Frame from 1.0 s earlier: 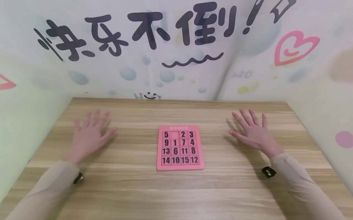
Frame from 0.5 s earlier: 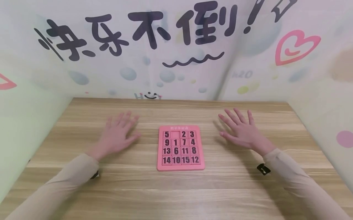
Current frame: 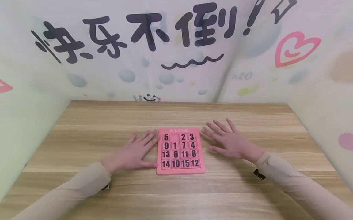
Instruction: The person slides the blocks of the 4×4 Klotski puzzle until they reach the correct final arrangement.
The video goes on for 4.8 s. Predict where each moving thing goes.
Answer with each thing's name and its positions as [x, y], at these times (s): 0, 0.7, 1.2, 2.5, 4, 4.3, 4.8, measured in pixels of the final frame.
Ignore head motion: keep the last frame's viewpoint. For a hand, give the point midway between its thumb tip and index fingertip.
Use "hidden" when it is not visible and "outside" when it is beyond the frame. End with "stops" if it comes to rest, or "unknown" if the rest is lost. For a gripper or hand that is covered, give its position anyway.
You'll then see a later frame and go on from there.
pink puzzle board: [180, 151] [183, 144] [184, 141] hidden hidden hidden [185, 140]
pink number 1 tile: [175, 145] [175, 145] [175, 145] [180, 134] [179, 131] [179, 129] [179, 127]
left hand: [158, 148] [164, 144] [167, 141] unknown
right hand: [205, 139] [194, 145] [188, 146] [184, 145] [183, 139] [183, 138] [183, 136]

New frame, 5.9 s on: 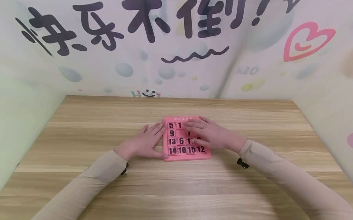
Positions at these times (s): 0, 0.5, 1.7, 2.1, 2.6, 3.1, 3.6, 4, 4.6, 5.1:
pink number 6 tile: [181, 141] [181, 141] [182, 140] [181, 137] [181, 134] [181, 133] stops
right hand: [186, 133] [185, 141] [185, 150] [185, 147] [186, 144] [185, 141] [186, 140] [186, 139] [187, 141] [187, 154]

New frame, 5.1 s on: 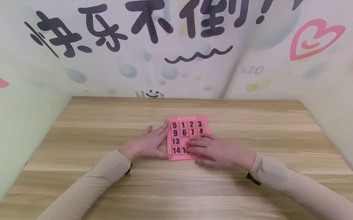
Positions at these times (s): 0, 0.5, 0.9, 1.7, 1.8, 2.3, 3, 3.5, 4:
pink number 10 tile: [186, 150] [186, 150] [186, 149] [185, 145] [185, 144] [184, 140] stops
right hand: [190, 155] [192, 160] [192, 159] [191, 155] [191, 154] [190, 149] [185, 150] [181, 156] unknown

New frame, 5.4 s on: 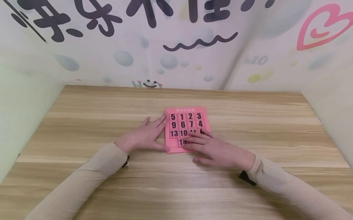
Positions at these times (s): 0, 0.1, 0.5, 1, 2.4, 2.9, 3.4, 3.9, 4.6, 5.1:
pink number 13 tile: [174, 134] [174, 134] [174, 134] [174, 134] [174, 135] [174, 137] [175, 141] stops

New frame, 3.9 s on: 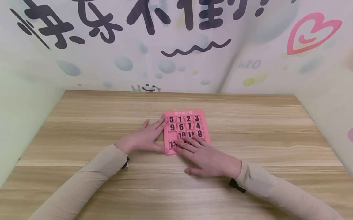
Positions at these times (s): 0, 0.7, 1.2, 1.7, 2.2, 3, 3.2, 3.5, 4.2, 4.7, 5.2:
pink number 9 tile: [172, 127] [172, 127] [172, 127] [172, 127] hidden hidden hidden [172, 134] stops
right hand: [179, 158] [177, 150] [175, 139] [174, 132] unknown

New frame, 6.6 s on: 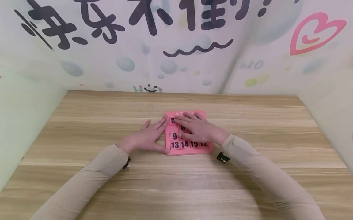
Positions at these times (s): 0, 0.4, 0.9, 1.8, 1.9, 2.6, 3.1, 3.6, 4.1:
pink number 5 tile: [173, 121] [173, 123] [173, 125] [174, 128] stops

